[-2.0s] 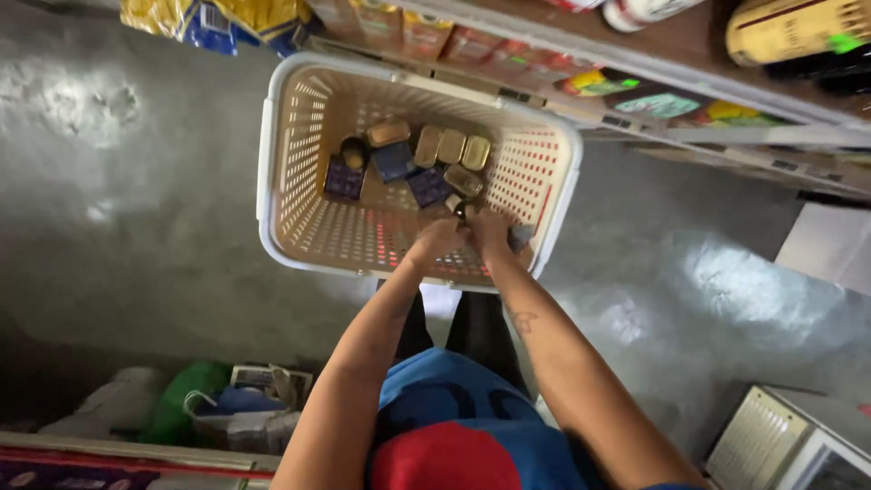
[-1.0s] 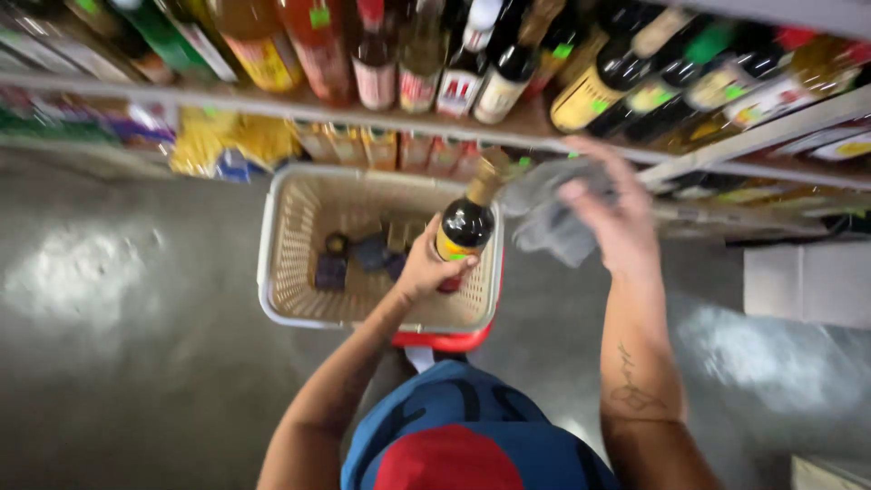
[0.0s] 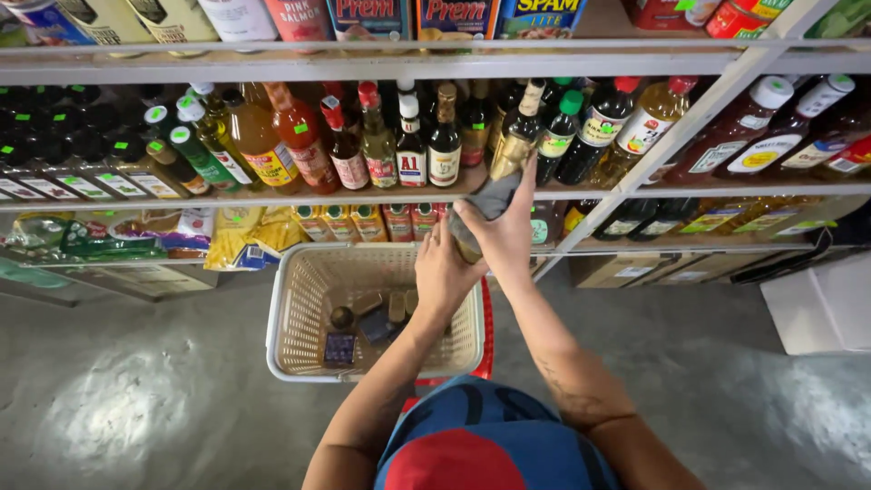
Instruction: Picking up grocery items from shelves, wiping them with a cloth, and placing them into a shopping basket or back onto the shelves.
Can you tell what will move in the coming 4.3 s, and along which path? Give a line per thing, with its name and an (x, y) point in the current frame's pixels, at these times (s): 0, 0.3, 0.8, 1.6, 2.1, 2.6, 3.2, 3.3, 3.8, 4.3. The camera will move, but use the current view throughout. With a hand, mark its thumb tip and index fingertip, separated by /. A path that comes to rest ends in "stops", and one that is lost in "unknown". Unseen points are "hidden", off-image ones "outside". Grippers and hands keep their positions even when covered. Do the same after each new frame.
grey cloth: (487, 207) (488, 216) (488, 206) (472, 254) (504, 201) (476, 256) (471, 267) (487, 269) (495, 220) hidden
gold-capped soy sauce bottle with red and yellow label: (487, 204) (487, 255) (474, 241) (459, 196) (492, 239) (469, 205) (447, 190) (466, 201) (444, 206) (498, 244)
left hand: (493, 262)/(447, 213) (493, 270)/(483, 255) (492, 257)/(458, 230) (454, 201)/(443, 192) (487, 220)/(476, 235) (450, 193)/(470, 201) (460, 206)/(430, 182) (485, 227)/(450, 179) (474, 251)/(439, 200) (507, 278)/(493, 217)
right hand: (450, 194)/(529, 147) (498, 202)/(476, 157) (506, 175)/(498, 192) (461, 253)/(490, 207) (510, 171)/(511, 172) (441, 278)/(481, 218) (498, 227)/(480, 231) (518, 219)/(484, 223) (489, 239)/(482, 210) (481, 277)/(504, 280)

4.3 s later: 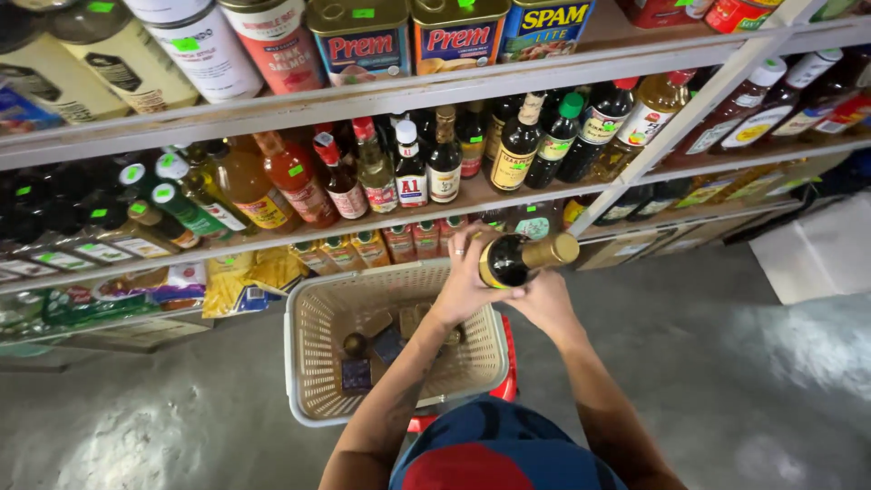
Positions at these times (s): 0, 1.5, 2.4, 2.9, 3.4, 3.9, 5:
grey cloth: hidden (485, 212) (513, 203) (512, 203) hidden hidden (474, 211)
gold-capped soy sauce bottle with red and yellow label: (509, 260) (474, 171) (476, 159) (474, 155) (474, 151) (473, 148) (461, 121)
left hand: (525, 297)/(502, 235) (482, 192)/(455, 186) (493, 189)/(473, 186) (501, 189)/(472, 177) (499, 184)/(468, 173) (496, 180)/(468, 171) (461, 226)/(460, 212)
right hand: (494, 294)/(517, 294) (476, 198)/(495, 167) (482, 213)/(489, 186) (483, 210)/(486, 196) (486, 219)/(488, 199) (485, 208)/(486, 188) (466, 220)/(463, 180)

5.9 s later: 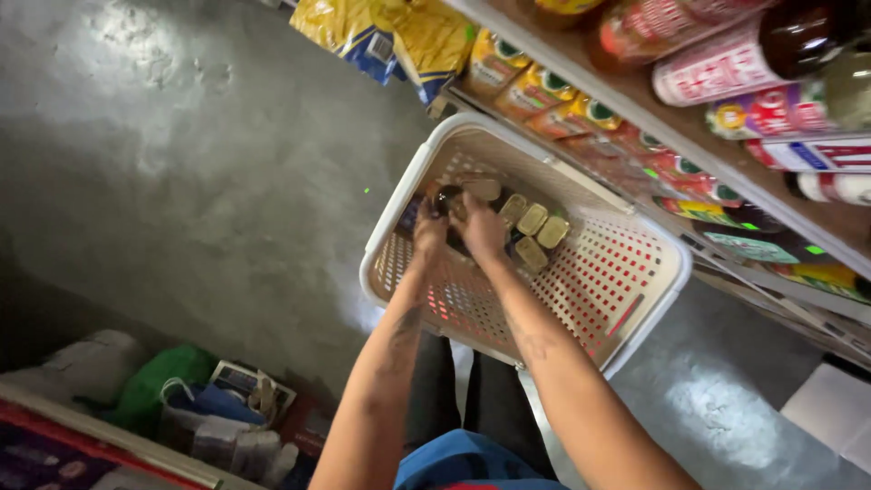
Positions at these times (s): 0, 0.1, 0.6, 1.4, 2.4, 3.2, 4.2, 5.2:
grey cloth: (460, 242) (473, 249) (692, 287) (768, 415) (814, 423) (730, 432) (709, 414) (805, 468)
gold-capped soy sauce bottle with red and yellow label: (450, 203) (459, 210) (567, 274) (790, 437) (851, 462) outside outside outside
left hand: (450, 211)/(431, 196) (453, 222)/(438, 190) (576, 321)/(554, 262) (713, 434)/(681, 356) (829, 415)/(754, 321) outside/(839, 336) outside/(868, 321) (831, 380)/(795, 292)
right hand: (457, 214)/(464, 202) (462, 224)/(473, 208) (747, 259)/(720, 233) (744, 400)/(798, 353) (836, 397)/outside (771, 416)/(786, 372) (726, 409)/(764, 366) (856, 488)/outside

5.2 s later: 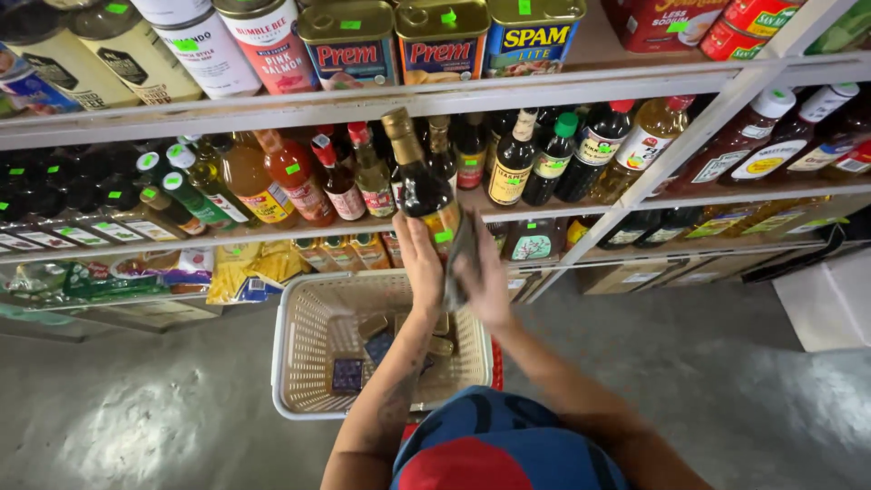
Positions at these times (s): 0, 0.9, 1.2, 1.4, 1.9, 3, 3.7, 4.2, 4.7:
grey cloth: (461, 259) (498, 267) hidden hidden hidden (493, 200) hidden hidden hidden
gold-capped soy sauce bottle with red and yellow label: (426, 201) (453, 231) (498, 246) (505, 227) (483, 174) (483, 153) stops
left hand: (417, 219)/(405, 199) (475, 258)/(440, 217) (513, 294)/(498, 230) (519, 270)/(499, 209) (484, 207)/(461, 172) (473, 205)/(460, 191) (484, 213)/(466, 194) stops
right hand: (461, 247)/(463, 205) (493, 261)/(502, 228) (485, 295)/(510, 287) (490, 265)/(510, 267) (473, 212)/(499, 170) (481, 206)/(496, 186) (489, 217)/(486, 190) stops

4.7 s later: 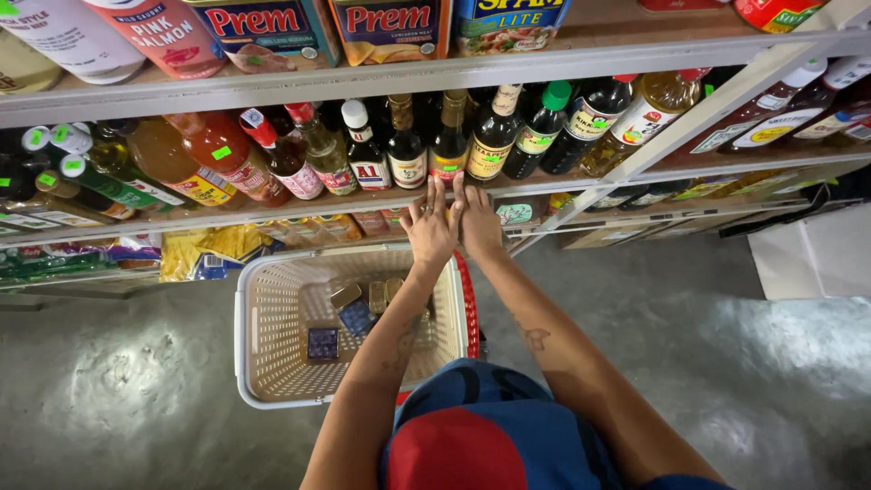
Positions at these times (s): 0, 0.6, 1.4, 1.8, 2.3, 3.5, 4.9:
grey cloth: hidden hidden (476, 167) (510, 254) (468, 346) hidden (492, 178)
Worcestershire sauce bottle with tan label: (493, 137) (493, 137) (500, 140) (512, 198) (440, 311) (438, 333) (435, 353)
left hand: (461, 205)/(439, 181) (462, 202)/(440, 181) (449, 172)/(477, 169) (459, 243)/(483, 227) (415, 304)/(441, 316) (423, 322)/(436, 307) (464, 166)/(479, 156)
right hand: (460, 212)/(456, 181) (462, 212)/(458, 182) (481, 123)/(507, 108) (531, 206)/(552, 194) (454, 317)/(457, 299) (465, 347)/(470, 339) (496, 139)/(511, 120)

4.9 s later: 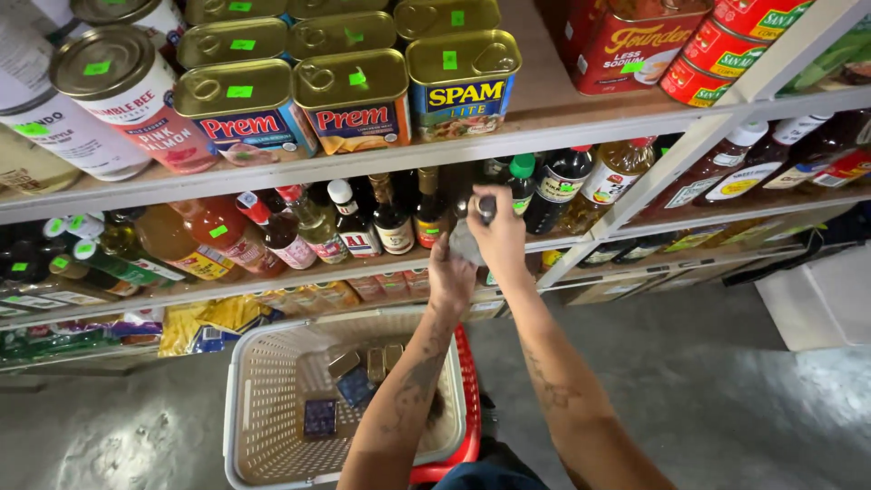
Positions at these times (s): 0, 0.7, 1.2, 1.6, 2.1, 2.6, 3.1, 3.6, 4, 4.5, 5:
grey cloth: (467, 242) (480, 327) (387, 394) (376, 403) (379, 316) (419, 296) (438, 269) (419, 284) (426, 364) (379, 261) (387, 295)
Worcestershire sauce bottle with tan label: (479, 218) (478, 270) (366, 365) (357, 378) (361, 356) (415, 334) (425, 322) (411, 312) (378, 291) (396, 322) (379, 297)
left hand: (446, 230)/(459, 221) (392, 292)/(473, 294) (329, 367)/(384, 374) (389, 408)/(368, 375) (372, 364)/(363, 340) (410, 322)/(418, 326) (408, 301)/(428, 313) (378, 283)/(413, 283) (340, 283)/(367, 273) (371, 298)/(395, 294) (334, 270)/(364, 261)
right hand: (469, 207)/(481, 191) (492, 291)/(515, 281) (367, 370)/(373, 355) (353, 386)/(360, 370) (395, 273)/(390, 269) (427, 275)/(417, 277) (418, 261)/(427, 245) (413, 279)/(407, 241) (411, 335)/(420, 298) (385, 247)/(388, 219) (369, 313)/(376, 263)

